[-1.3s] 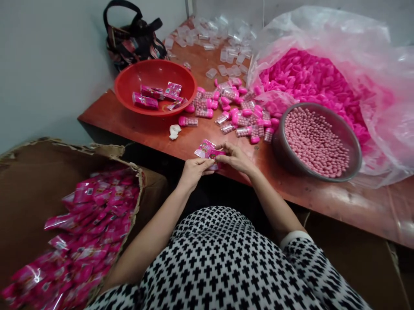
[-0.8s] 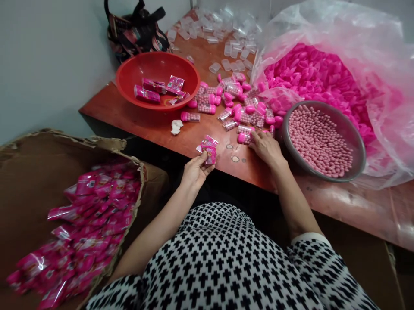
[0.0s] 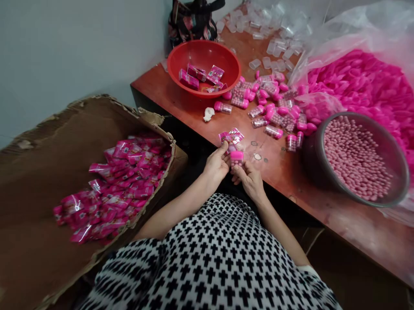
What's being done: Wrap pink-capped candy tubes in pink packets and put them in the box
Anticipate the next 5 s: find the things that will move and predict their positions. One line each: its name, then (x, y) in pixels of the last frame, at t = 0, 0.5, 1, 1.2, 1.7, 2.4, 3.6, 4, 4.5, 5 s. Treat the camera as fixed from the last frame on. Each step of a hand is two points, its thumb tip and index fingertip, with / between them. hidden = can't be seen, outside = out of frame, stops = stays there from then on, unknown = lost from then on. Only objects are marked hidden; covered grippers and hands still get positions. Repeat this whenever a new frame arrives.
pink printed packet: (227, 142) (230, 142) (238, 138) (238, 137) (239, 138) (235, 143) hidden hidden hidden hidden
pink-capped candy tube: (237, 160) (240, 158) (240, 156) (241, 154) (242, 151) (238, 153) hidden hidden hidden hidden
pink printed packet: (236, 135) (236, 135) hidden hidden hidden hidden (236, 136) (241, 138) (243, 149) (230, 144)
pink-capped candy tube: (292, 142) (292, 142) (292, 142) (292, 142) (292, 142) (292, 142) (292, 142) (292, 142) (292, 142) (282, 143)
left hand: (228, 140)/(227, 145) (232, 139)/(231, 146) (241, 144)/(238, 147) (242, 146)/(240, 149) (243, 146)/(240, 154) (240, 151)/(238, 156) (232, 142)/(233, 136) (236, 144)/(238, 139) (245, 152)/(241, 153) (231, 142)/(229, 145)
right hand: (234, 166)/(233, 165) (237, 163)/(236, 163) (238, 161)/(235, 161) (237, 161)/(236, 158) (239, 158)/(236, 159) (239, 160)/(241, 156) (248, 156)/(247, 161) (245, 142)/(248, 138) (265, 141)/(269, 140) (274, 148)/(280, 149)

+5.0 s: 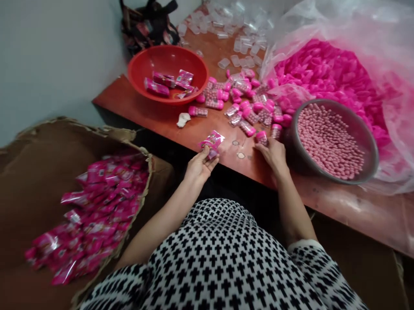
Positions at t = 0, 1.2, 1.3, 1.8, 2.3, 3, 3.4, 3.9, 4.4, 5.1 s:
pink printed packet: (210, 148) (219, 144) (219, 144) (217, 144) (216, 145) (220, 155) (212, 149) (210, 141) (209, 142) (205, 146)
pink-capped candy tube: (261, 139) (225, 160) (225, 159) (223, 160) (222, 160) (215, 172) (213, 167) (217, 160) stops
left hand: (210, 146)/(209, 149) (224, 152)/(223, 157) (224, 153)/(223, 158) (222, 156)/(221, 162) (222, 156)/(220, 163) (223, 164)/(221, 170) (218, 158)/(218, 165) (214, 150)/(217, 157) (214, 151)/(215, 158) (215, 154)/(216, 159)
right hand: (255, 145)/(261, 145) (221, 165)/(224, 165) (222, 164)/(223, 166) (221, 163)/(221, 167) (219, 166)/(218, 170) (232, 151)/(229, 150) (226, 148)/(227, 146) (219, 165)/(221, 163) (219, 167)/(221, 166) (219, 170)/(221, 168)

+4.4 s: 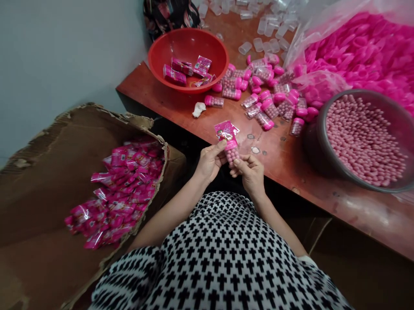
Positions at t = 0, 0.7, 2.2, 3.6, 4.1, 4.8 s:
pink printed packet: (225, 133) (221, 137) (228, 142) (227, 149) hidden hidden
left hand: (230, 143)/(230, 150) (231, 146)/(231, 152) (234, 150)/(235, 156) (235, 158)/(237, 167) (186, 142)/(190, 133) (228, 134)/(230, 132)
right hand: (234, 160)/(236, 159) (233, 163)/(235, 161) (235, 164)/(237, 164) (234, 158)/(242, 159) (238, 153)/(239, 158) (238, 136)/(243, 131)

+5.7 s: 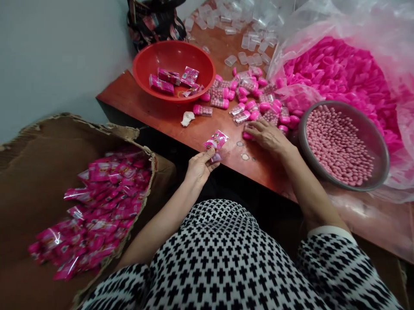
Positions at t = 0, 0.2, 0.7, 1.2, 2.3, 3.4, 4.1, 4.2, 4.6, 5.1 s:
pink printed packet: (213, 150) (209, 148) (208, 150) (218, 145) (207, 140) (223, 144) (259, 136) (259, 137) (258, 136) (257, 141)
pink-capped candy tube: (249, 134) (247, 135) (224, 162) (225, 163) (214, 159) (229, 160) (265, 148) (264, 150) (265, 153) (264, 156)
grey bowl of pink candies: (342, 146) (342, 146) (342, 146) (342, 146) (342, 146) (342, 146) (342, 146) (342, 146) (345, 144) (351, 149)
left hand: (215, 147)/(213, 153) (208, 144)/(209, 148) (210, 145)/(211, 148) (223, 150)/(221, 149) (217, 151)/(218, 156) (234, 155)/(233, 158) (263, 145)/(257, 150) (263, 147)/(257, 150) (259, 148)/(256, 152) (259, 151)/(255, 154)
right hand: (253, 136)/(244, 130) (246, 136)/(247, 134) (224, 165)/(225, 161) (225, 164)/(231, 158) (221, 168)/(225, 161) (231, 169)/(232, 165) (262, 153)/(262, 151) (261, 155)/(259, 154) (300, 155)/(304, 148) (322, 168)/(322, 162)

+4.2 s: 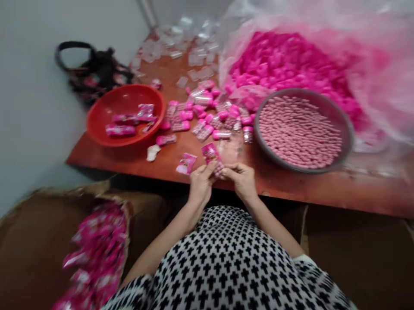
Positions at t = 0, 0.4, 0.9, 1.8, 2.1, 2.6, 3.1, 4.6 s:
pink printed packet: (211, 154) (208, 155) (210, 159) (197, 162) (187, 165) (105, 197) hidden hidden
pink-capped candy tube: (217, 167) (216, 169) (218, 172) (206, 174) (195, 177) (123, 198) hidden hidden
pink printed packet: (186, 164) (186, 164) (186, 164) (186, 164) (186, 164) (186, 164) (186, 164) (192, 170)
grey bowl of pink candies: (303, 131) (300, 129) (308, 132) (323, 146) stops
left hand: (218, 163)/(218, 165) (216, 164)/(216, 167) (218, 167)/(217, 169) (197, 169)/(205, 172) (189, 173)/(194, 175) (113, 206)/(138, 193) (156, 148)/(152, 145) (191, 170)/(192, 173)
right hand: (220, 170)/(221, 168) (254, 160)/(258, 150) (284, 163)/(283, 156) (212, 178)/(213, 173) (198, 183)/(203, 177) (189, 183)/(196, 175) (202, 179)/(205, 178) (214, 141)/(213, 135)

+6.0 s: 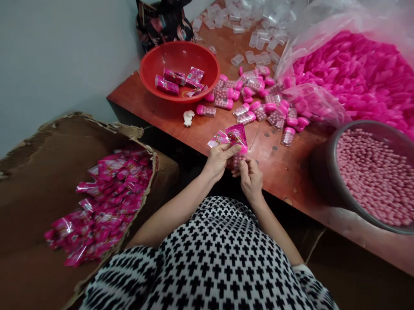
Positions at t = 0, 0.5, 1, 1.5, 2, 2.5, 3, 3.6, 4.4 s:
pink printed packet: (237, 136) (240, 140) (168, 137) hidden hidden hidden hidden hidden hidden
pink-capped candy tube: (241, 157) (242, 154) (180, 145) hidden hidden hidden hidden hidden hidden
pink printed packet: (219, 139) (219, 139) (219, 139) (219, 139) (221, 142) (232, 143) (236, 148) stops
pink-capped candy tube: (289, 135) (289, 135) (289, 135) (289, 135) (289, 135) (289, 135) (289, 134) (255, 167) (243, 164)
left hand: (244, 147)/(239, 150) (245, 151)/(241, 157) (178, 150)/(192, 146) (219, 142)/(219, 138) (219, 142)/(220, 140) (227, 145)/(226, 142) (235, 148)/(231, 152) (233, 142)/(234, 145) (240, 145)/(239, 152)
right hand: (241, 161)/(239, 160) (246, 157)/(244, 157) (233, 154)/(235, 153) (235, 153)/(235, 155) (234, 153)/(233, 155) (233, 145)/(238, 136) (284, 134)/(293, 135) (253, 170)/(247, 174) (240, 168)/(238, 173)

